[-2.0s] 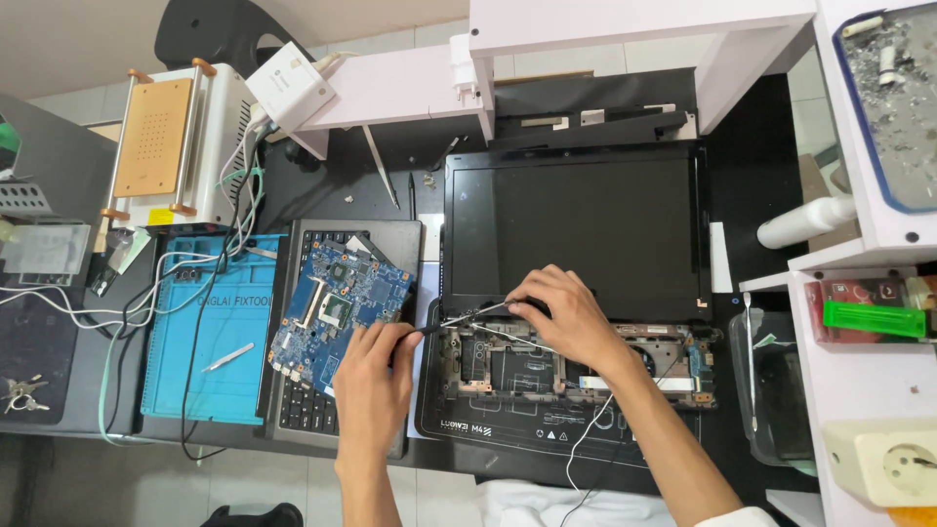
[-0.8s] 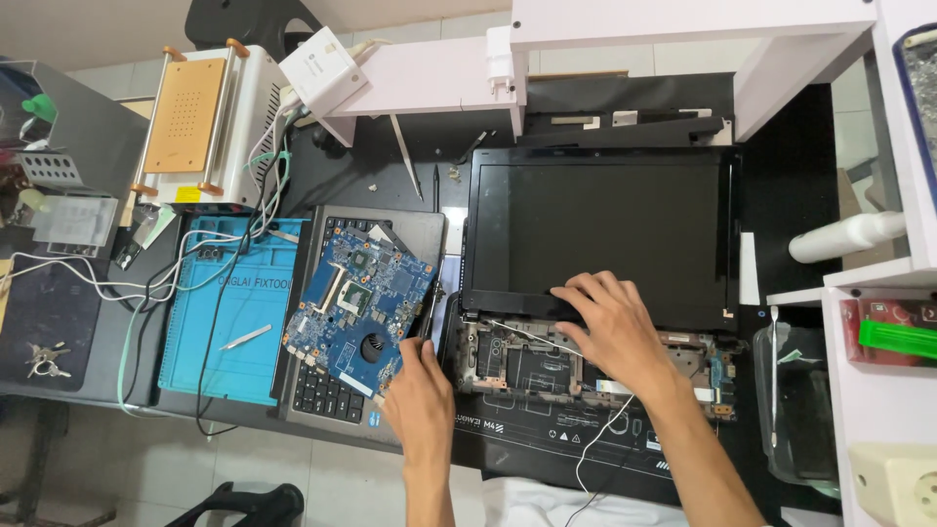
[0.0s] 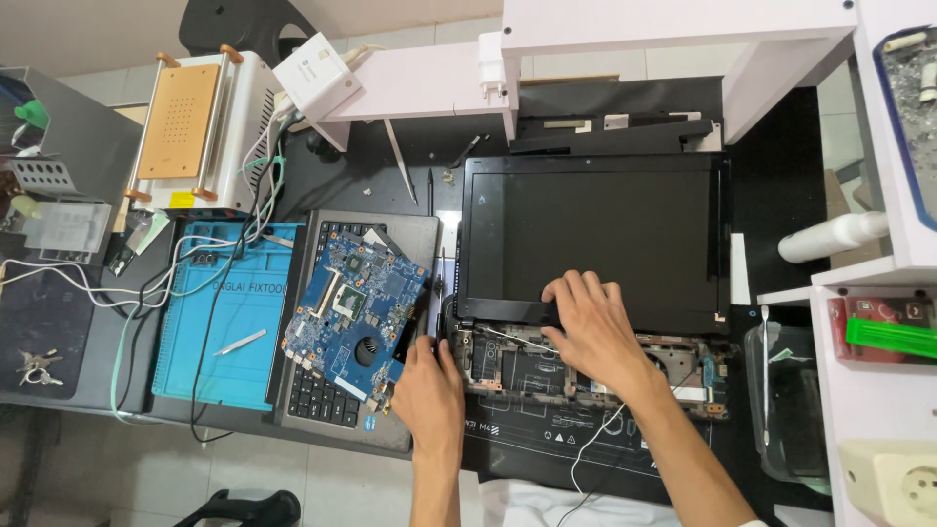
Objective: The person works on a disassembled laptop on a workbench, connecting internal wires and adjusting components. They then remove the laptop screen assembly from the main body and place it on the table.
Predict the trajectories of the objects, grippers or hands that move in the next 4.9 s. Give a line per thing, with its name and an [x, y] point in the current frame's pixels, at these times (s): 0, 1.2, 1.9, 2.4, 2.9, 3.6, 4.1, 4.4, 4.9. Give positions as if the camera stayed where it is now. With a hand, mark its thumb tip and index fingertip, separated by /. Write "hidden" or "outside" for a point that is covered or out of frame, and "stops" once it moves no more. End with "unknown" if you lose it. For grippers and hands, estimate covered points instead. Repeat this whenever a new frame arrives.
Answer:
black-handled screwdriver: [433, 312] [475, 298] stops
left hand: [443, 342]/[433, 355] [520, 344]/[537, 300] [534, 333]/[539, 300] [540, 334]/[541, 305] [542, 333]/[546, 302] [540, 332]/[545, 305] [544, 337]/[545, 302] [547, 337]/[548, 304] [546, 334]/[545, 296]
right hand: [546, 331]/[551, 299] [552, 338]/[553, 303] [574, 341]/[591, 310] [604, 344]/[623, 311] [625, 346]/[642, 312] [627, 348]/[659, 312] [625, 347]/[659, 322] [630, 350]/[656, 323] [586, 340]/[609, 311]

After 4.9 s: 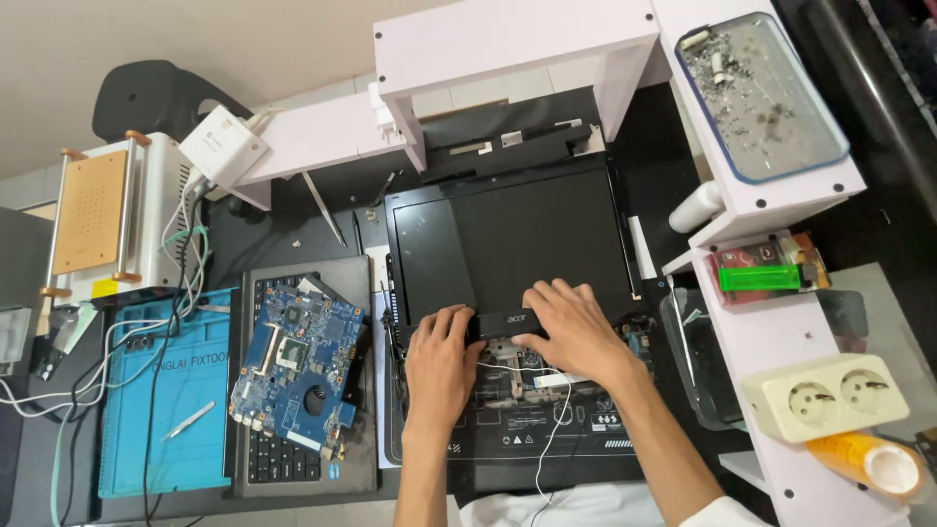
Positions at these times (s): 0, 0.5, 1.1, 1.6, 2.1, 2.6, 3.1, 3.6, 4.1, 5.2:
left hand: [478, 346]/[469, 311] [471, 349]/[448, 325] [440, 352]/[425, 322] [426, 361]/[429, 322] [428, 352]/[436, 322] [471, 353]/[470, 318] [479, 342]/[476, 319] [508, 342]/[482, 319] [516, 342]/[485, 317] [516, 344]/[486, 319]
right hand: [516, 344]/[531, 313] [533, 348]/[537, 321] [516, 350]/[537, 324] [511, 352]/[535, 323] [516, 350]/[535, 323] [514, 349]/[533, 326] [570, 340]/[581, 308] [558, 341]/[578, 313] [596, 282]/[620, 250] [613, 271]/[641, 231]

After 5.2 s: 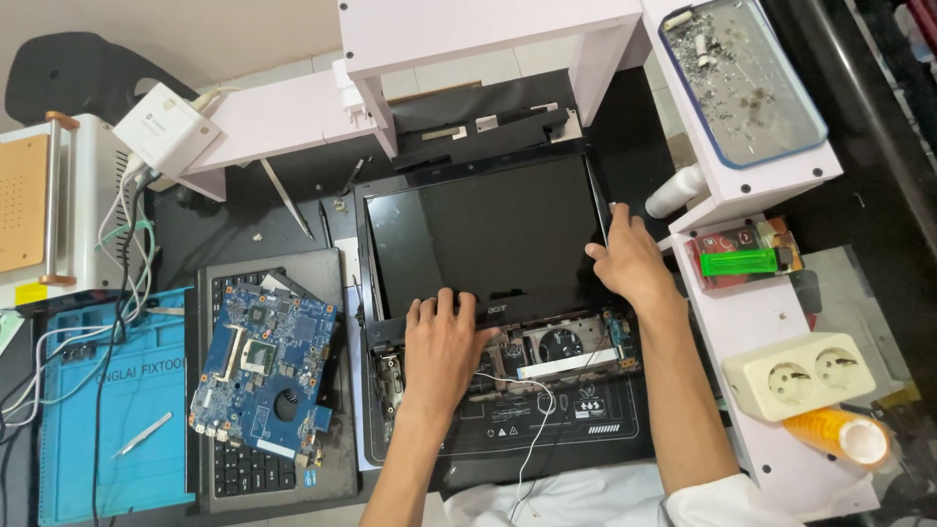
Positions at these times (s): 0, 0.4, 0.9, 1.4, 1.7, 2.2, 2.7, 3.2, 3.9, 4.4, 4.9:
black laptop screen bezel: [486, 242] [483, 242] [487, 240] [494, 220] [493, 227] [488, 230] [452, 218] [372, 287] [254, 368] [270, 385] [272, 365]
left hand: [496, 332]/[464, 307] [502, 332]/[494, 298] [504, 326]/[491, 296] [496, 321]/[478, 297] [504, 334]/[473, 302] [380, 310]/[356, 293] [326, 307]/[303, 291] [294, 406]/[270, 398] [273, 484]/[220, 505] [274, 486]/[220, 513] [397, 370]/[392, 351]
right hand: [589, 252]/[616, 212] [589, 250]/[614, 215] [591, 226]/[619, 214] [635, 190]/[608, 194] [614, 197]/[587, 190] [608, 211]/[586, 199] [595, 199]/[579, 181] [470, 205]/[462, 182] [297, 264]/[243, 239] [276, 278]/[263, 234] [458, 276]/[451, 253]

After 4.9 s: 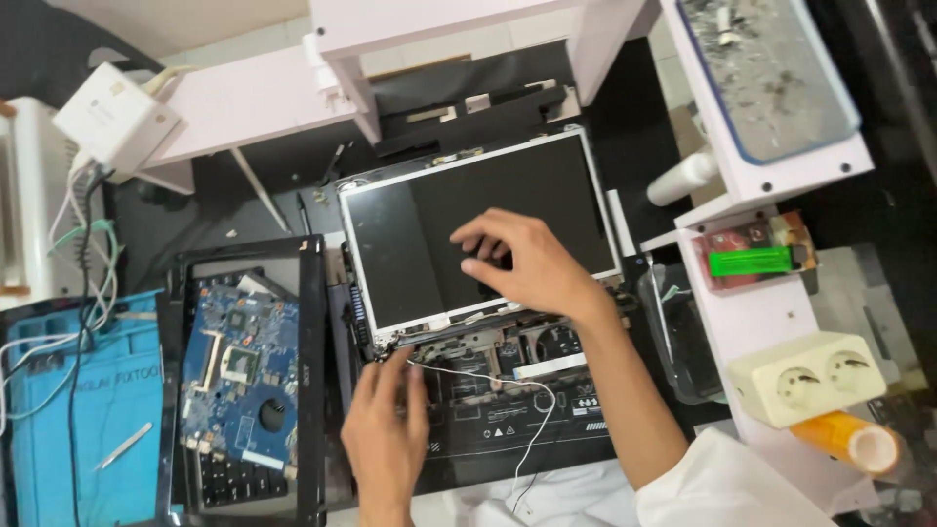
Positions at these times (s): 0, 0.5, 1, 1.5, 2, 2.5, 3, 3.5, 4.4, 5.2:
left hand: [400, 367]/[393, 347] [462, 357]/[456, 358] [549, 327]/[540, 291] [641, 332]/[628, 310] [621, 313]/[624, 306] [614, 305]/[618, 303] [612, 313]/[616, 305] [604, 319]/[611, 312] [504, 313]/[505, 307] [371, 382]/[360, 375]
right hand: [466, 267]/[458, 241] [654, 319]/[622, 287] [633, 301]/[636, 285] [629, 298]/[652, 264] [642, 298]/[646, 274] [639, 302]/[651, 271] [642, 304]/[646, 289] [643, 303]/[644, 289] [609, 298]/[615, 271] [508, 320]/[505, 283]

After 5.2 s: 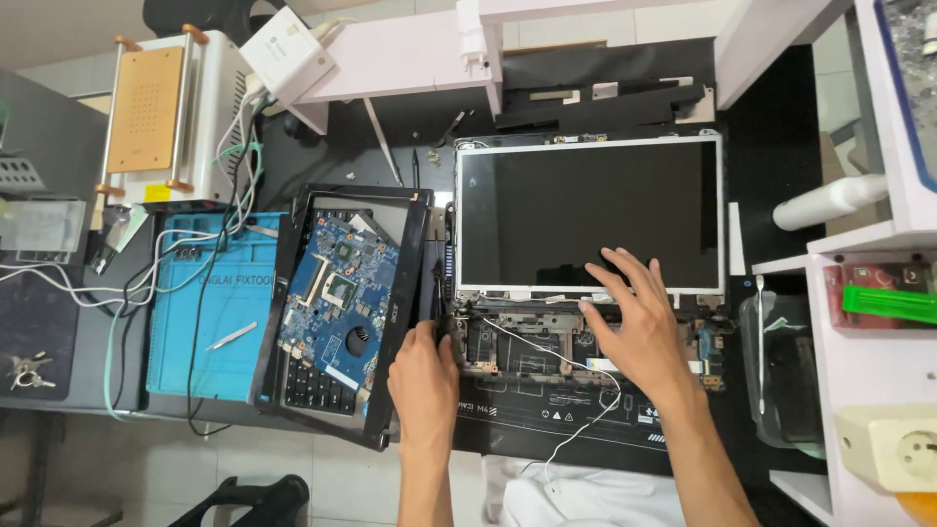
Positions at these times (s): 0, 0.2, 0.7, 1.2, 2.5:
right hand: [584, 304]/[589, 267] [569, 307]/[570, 271] stops

